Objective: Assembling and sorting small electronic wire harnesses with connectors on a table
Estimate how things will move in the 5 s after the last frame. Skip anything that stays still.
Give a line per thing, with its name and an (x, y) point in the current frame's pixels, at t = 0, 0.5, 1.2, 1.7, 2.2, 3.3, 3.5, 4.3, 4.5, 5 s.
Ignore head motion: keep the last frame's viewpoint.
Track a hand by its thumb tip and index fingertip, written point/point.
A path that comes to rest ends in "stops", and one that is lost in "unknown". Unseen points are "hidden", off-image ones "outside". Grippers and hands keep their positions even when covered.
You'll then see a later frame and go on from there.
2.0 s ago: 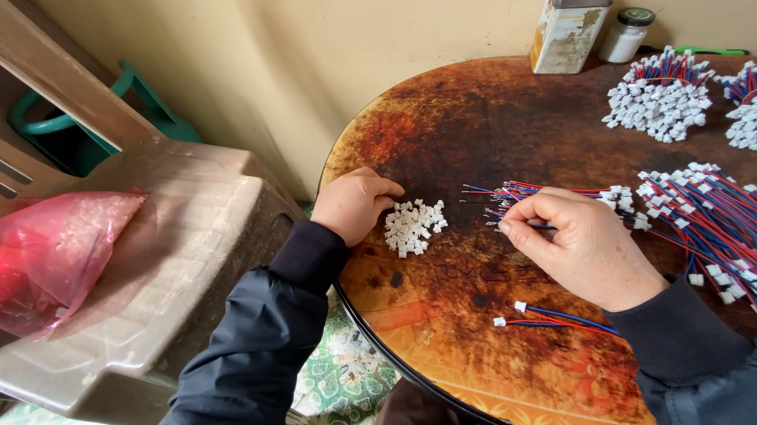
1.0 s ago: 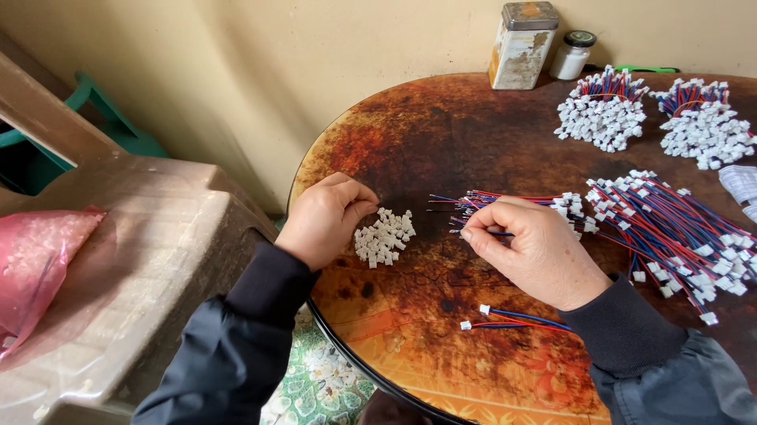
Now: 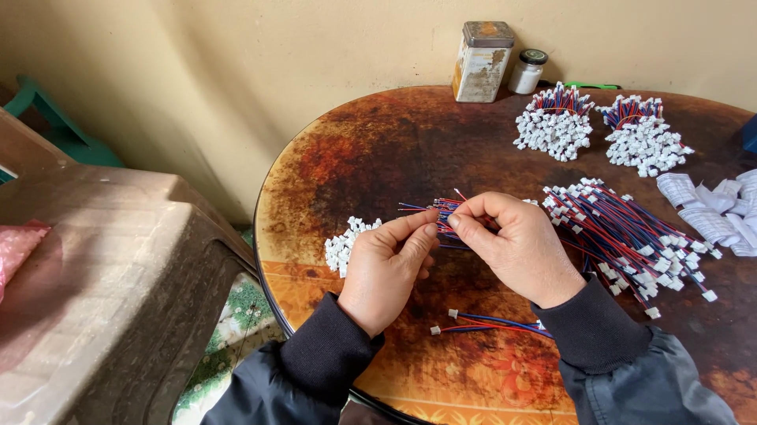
red and blue wire harness: (483, 223) (474, 227) (473, 231) (474, 233) (472, 234) (474, 239) (473, 237) (467, 235) (468, 240) (460, 245)
left hand: (435, 229)/(440, 218) (412, 217)/(426, 218) (419, 221)/(431, 225) stops
right hand: (453, 217)/(454, 220) (448, 228)/(448, 234) (445, 235)/(448, 238) (446, 235)/(450, 239) (447, 233)/(450, 240) (448, 236)/(446, 242) (447, 232)/(442, 240) (467, 215)/(453, 218) (467, 218)/(452, 211) (455, 232)/(445, 240)

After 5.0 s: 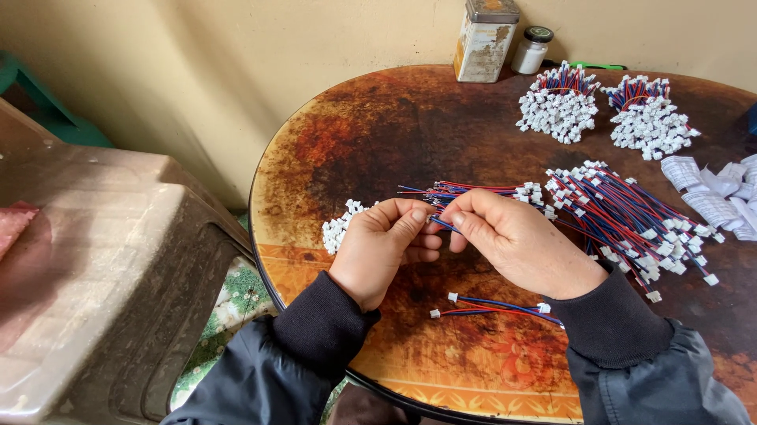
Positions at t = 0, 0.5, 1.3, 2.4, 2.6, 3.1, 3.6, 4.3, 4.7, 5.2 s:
red and blue wire harness: (461, 230) (470, 224) (467, 224) (460, 222) (460, 223) (461, 224) (461, 224) (459, 224) (456, 227) (480, 267)
small white connector housing: (429, 218) (430, 217) (435, 218) (429, 218) (431, 219) (431, 221) (431, 221) (433, 222) (433, 224) (436, 251)
left hand: (423, 210)/(434, 212) (422, 207)/(434, 212) (427, 210)/(435, 212) (422, 215)/(425, 209) (422, 217)/(424, 207) (422, 217)/(424, 208) (423, 219)/(426, 211) (425, 219)/(426, 209) (426, 222)/(427, 212) (433, 248)/(442, 243)
right hand: (457, 216)/(446, 225) (448, 224)/(440, 220) (443, 220)/(451, 220) (447, 218)/(457, 225) (454, 214)/(460, 233) (454, 212)/(460, 234) (461, 208)/(467, 238) (457, 212)/(461, 236) (446, 217)/(454, 241) (496, 197)/(493, 193)

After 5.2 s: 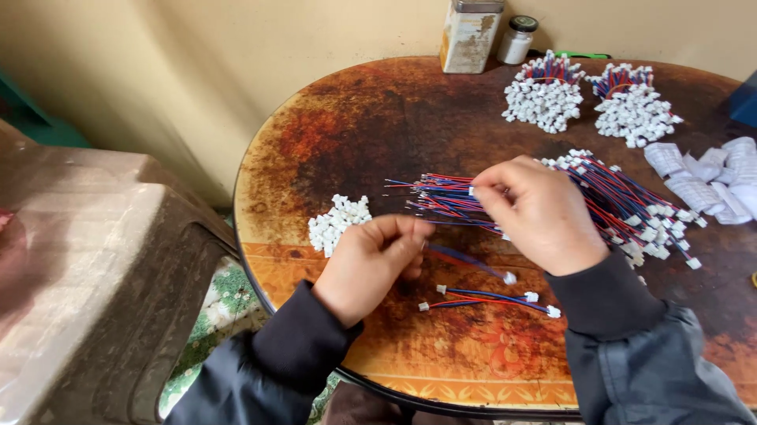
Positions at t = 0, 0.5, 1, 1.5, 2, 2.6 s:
red and blue wire harness: (466, 257) (466, 286) stops
small white connector housing: (423, 243) (415, 258) (407, 273) (407, 273) (407, 273) hidden
red and blue wire harness: hidden hidden (472, 223) (477, 223) (473, 190) (436, 218)
left hand: (420, 240)/(429, 234) (439, 246)/(446, 238) (443, 223)/(441, 216) (441, 220)/(440, 219) (465, 197)/(470, 166) (469, 223)/(474, 229)
right hand: (481, 186)/(478, 183) (477, 229)/(480, 222) (512, 227)/(508, 220) (524, 237)/(515, 230) (520, 195)/(516, 185) (493, 228)/(490, 218)

